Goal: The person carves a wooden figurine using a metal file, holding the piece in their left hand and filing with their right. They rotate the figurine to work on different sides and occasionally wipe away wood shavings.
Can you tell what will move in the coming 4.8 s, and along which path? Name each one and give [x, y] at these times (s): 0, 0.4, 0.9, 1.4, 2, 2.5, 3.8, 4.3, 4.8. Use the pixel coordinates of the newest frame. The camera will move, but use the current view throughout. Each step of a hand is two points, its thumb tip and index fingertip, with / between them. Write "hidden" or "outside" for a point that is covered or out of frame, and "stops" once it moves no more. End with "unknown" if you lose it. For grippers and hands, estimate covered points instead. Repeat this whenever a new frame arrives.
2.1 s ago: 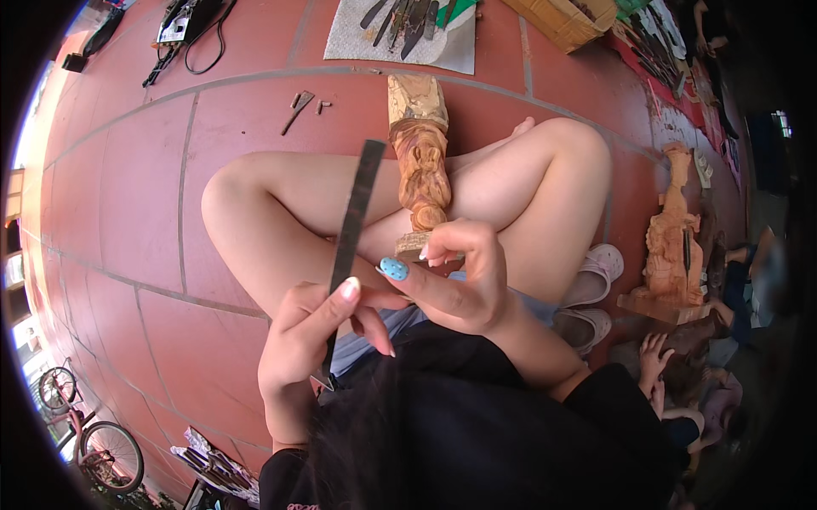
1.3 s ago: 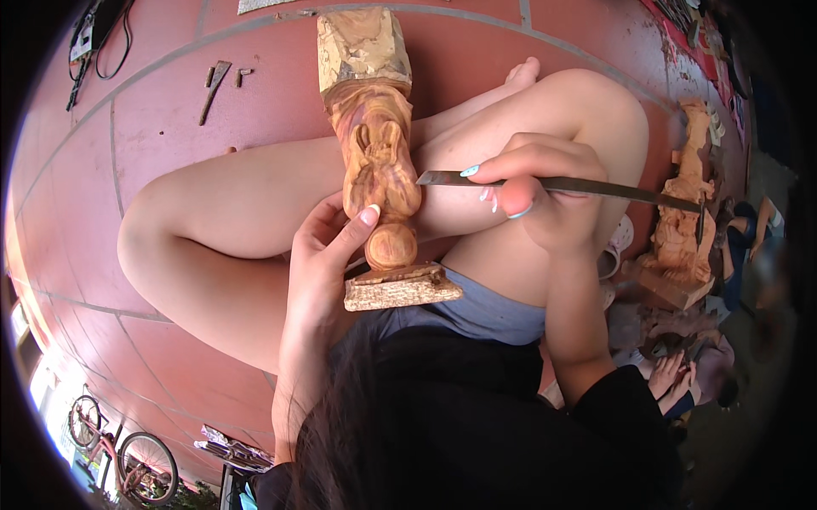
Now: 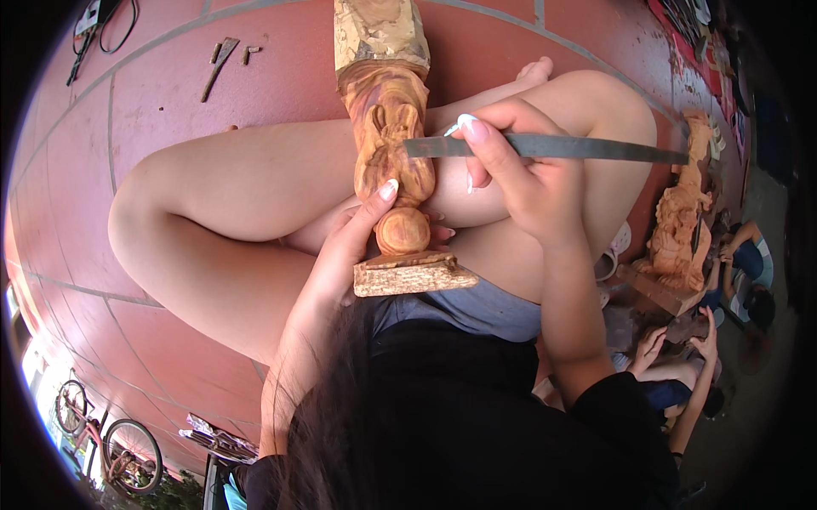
long flat metal file: [555, 147] [569, 137] [568, 200] [549, 297] [546, 286] [555, 296] [510, 307] [511, 306] [526, 227]
left hand: [386, 183]/[427, 206] [411, 234]/[438, 219] [392, 217]/[447, 219] [386, 246]/[409, 228] [415, 280]/[389, 225] [443, 287]/[385, 226] [428, 270]/[346, 223] [427, 267]/[346, 225] [419, 265]/[339, 220]
right hand: [462, 132]/[457, 138] [473, 117]/[479, 123] [499, 187]/[488, 204] [501, 264]/[478, 255] [477, 266]/[467, 265] [496, 283]/[486, 281] [458, 273]/[448, 263] [451, 262]/[447, 265] [474, 195]/[448, 216]

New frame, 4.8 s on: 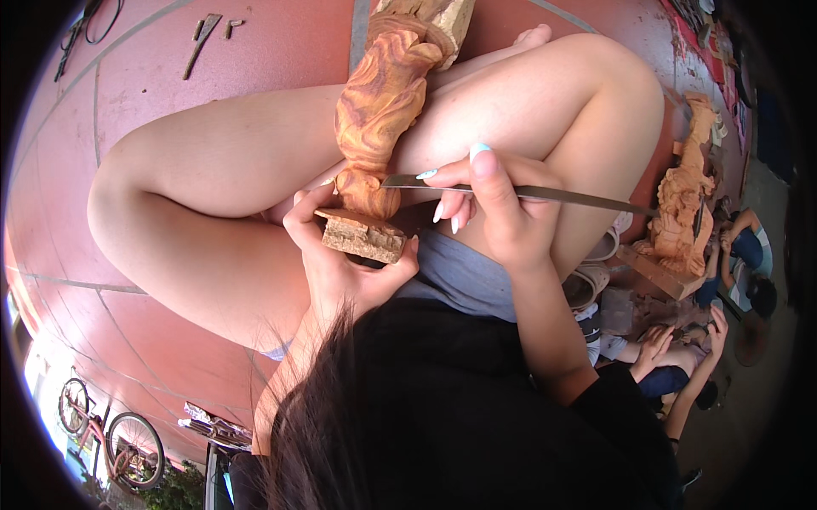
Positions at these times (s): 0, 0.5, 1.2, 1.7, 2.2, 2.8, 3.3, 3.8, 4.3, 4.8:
long flat metal file: [526, 193] [526, 197] [531, 202] [526, 199] [525, 196] [526, 203] [533, 212] [521, 218] [518, 224] [510, 251]
right hand: [466, 155]/[438, 181] [466, 155]/[438, 181] [474, 155]/[437, 180] [469, 150]/[437, 179] [468, 147]/[430, 174] [471, 157]/[441, 183] [475, 169]/[447, 194] [467, 170]/[440, 192] [471, 176]/[446, 199] [459, 194]/[445, 212]

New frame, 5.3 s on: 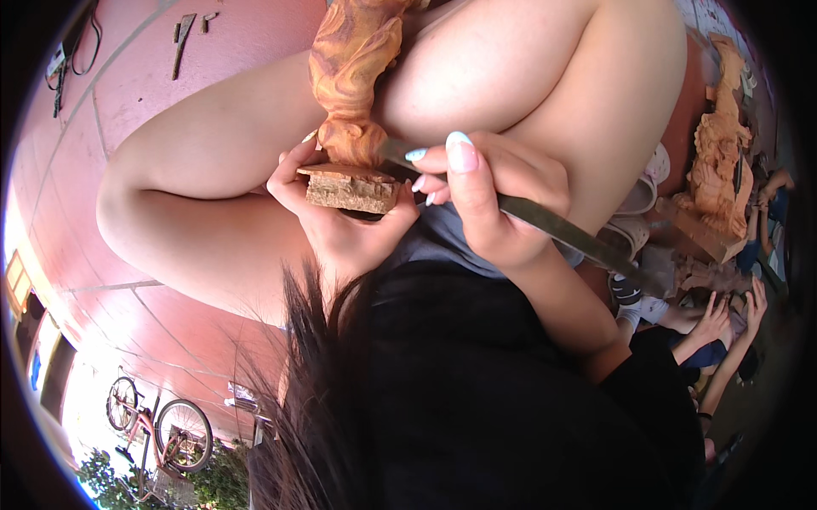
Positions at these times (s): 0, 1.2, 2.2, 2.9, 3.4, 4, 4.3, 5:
long flat metal file: [523, 210] [513, 203] [515, 198] [558, 125] [490, 208] [506, 220] [523, 197] [486, 234]
left hand: [404, 186]/[302, 144] [407, 187]/[306, 141] [405, 185]/[308, 141] [406, 191]/[297, 158] [419, 195]/[299, 154] [413, 187]/[312, 151] [423, 187]/[310, 149] [421, 186]/[313, 149]
right hand: [440, 147]/[444, 179] [438, 140]/[428, 168] [449, 136]/[431, 167] [426, 150]/[422, 143] [392, 187]/[398, 165] [401, 183]/[400, 165] [429, 172]/[421, 146] [399, 178]/[419, 183]

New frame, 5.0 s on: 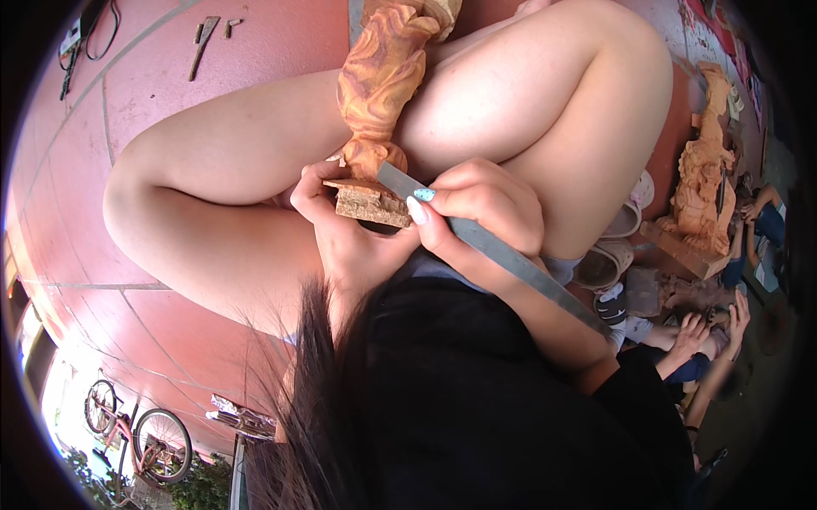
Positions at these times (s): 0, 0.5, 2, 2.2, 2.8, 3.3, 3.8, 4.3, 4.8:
carved wooden figurine: [382, 79] [383, 78] [377, 80] [378, 78] [375, 73] [373, 76] [361, 74] [357, 73] [348, 71]
long flat metal file: [495, 249] [516, 250] [500, 238] [483, 235] [496, 234] [487, 231] [471, 228] [460, 233] [464, 248]
left hand: [431, 206]/[334, 164] [421, 201]/[330, 164] [410, 208]/[318, 162] [409, 207]/[317, 161] [404, 206]/[316, 158] [399, 208]/[310, 157] [381, 207]/[298, 156] [337, 199]/[319, 154] [311, 189]/[314, 154]
right hand: [421, 198]/[441, 202] [438, 202]/[458, 212] [431, 210]/[444, 207] [413, 209]/[429, 205] [423, 210]/[434, 208] [421, 210]/[428, 202] [400, 206]/[408, 201] [395, 209]/[404, 202] [385, 211]/[400, 208]

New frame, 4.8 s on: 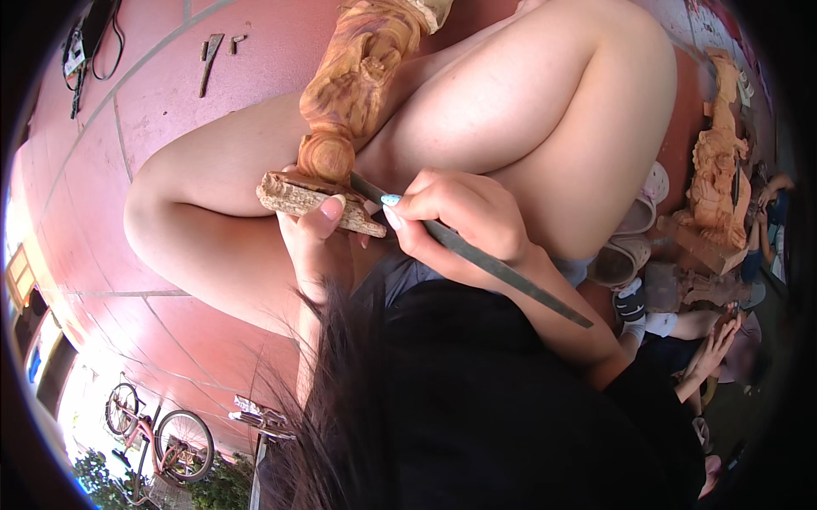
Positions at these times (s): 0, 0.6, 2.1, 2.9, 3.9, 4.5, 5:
carved wooden figurine: [351, 83] [342, 79] [344, 70] [344, 77] [354, 79] [356, 81] [374, 89]
long flat metal file: [470, 252] [444, 238] [437, 233] [448, 216] [464, 234] [494, 218] [515, 172]
left hand: [322, 199]/[325, 165] [295, 195]/[329, 159] [281, 187]/[327, 158] [293, 191]/[330, 160] [323, 198]/[328, 164] [308, 194]/[330, 162] [385, 224]/[320, 168]
right hand: [393, 218]/[406, 216] [368, 206]/[376, 203] [366, 202]/[368, 204] [371, 198]/[385, 189] [388, 207]/[403, 203] [412, 191]/[416, 187] [449, 145]/[455, 164]

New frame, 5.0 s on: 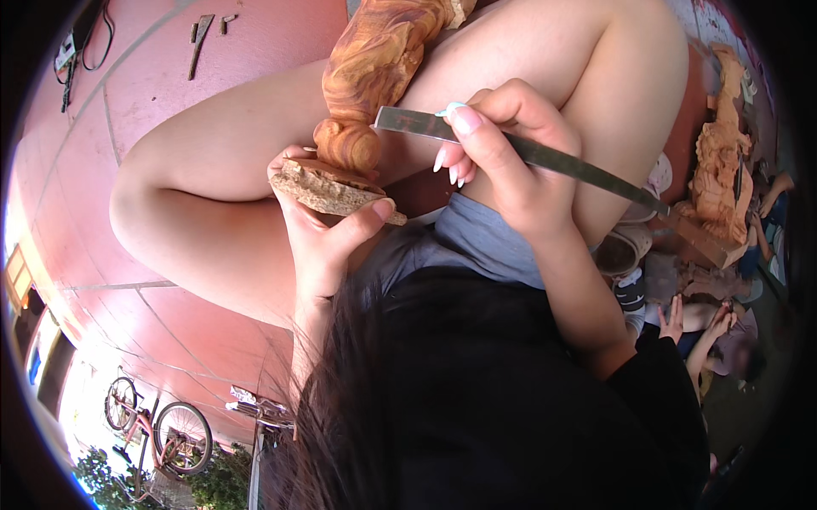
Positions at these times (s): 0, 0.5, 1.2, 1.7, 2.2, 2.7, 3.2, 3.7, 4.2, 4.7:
carved wooden figurine: [371, 64] [378, 69] [380, 67] [400, 53] [395, 69] [395, 68] [386, 61] [393, 60] [390, 55] [396, 54]
long flat metal file: [526, 150] [516, 163] [530, 138] [545, 127] [590, 98] [582, 94] [584, 89] [586, 93] [580, 92] [573, 105]
left hand: [382, 207]/[313, 149] [387, 192]/[311, 147] [397, 194]/[324, 126] [430, 196]/[340, 124] [440, 232]/[351, 140] [377, 219]/[392, 160] [397, 221]/[281, 146] [323, 174]/[328, 173] [371, 178]/[328, 137] [360, 180]/[280, 139]
right hand: [455, 119]/[460, 140] [446, 128]/[439, 156] [482, 88]/[436, 129] [518, 82]/[474, 110] [566, 50]/[508, 59] [533, 49]/[509, 67] [529, 43]/[506, 62] [532, 44]/[508, 60] [531, 41]/[494, 66] [519, 61]/[482, 90]

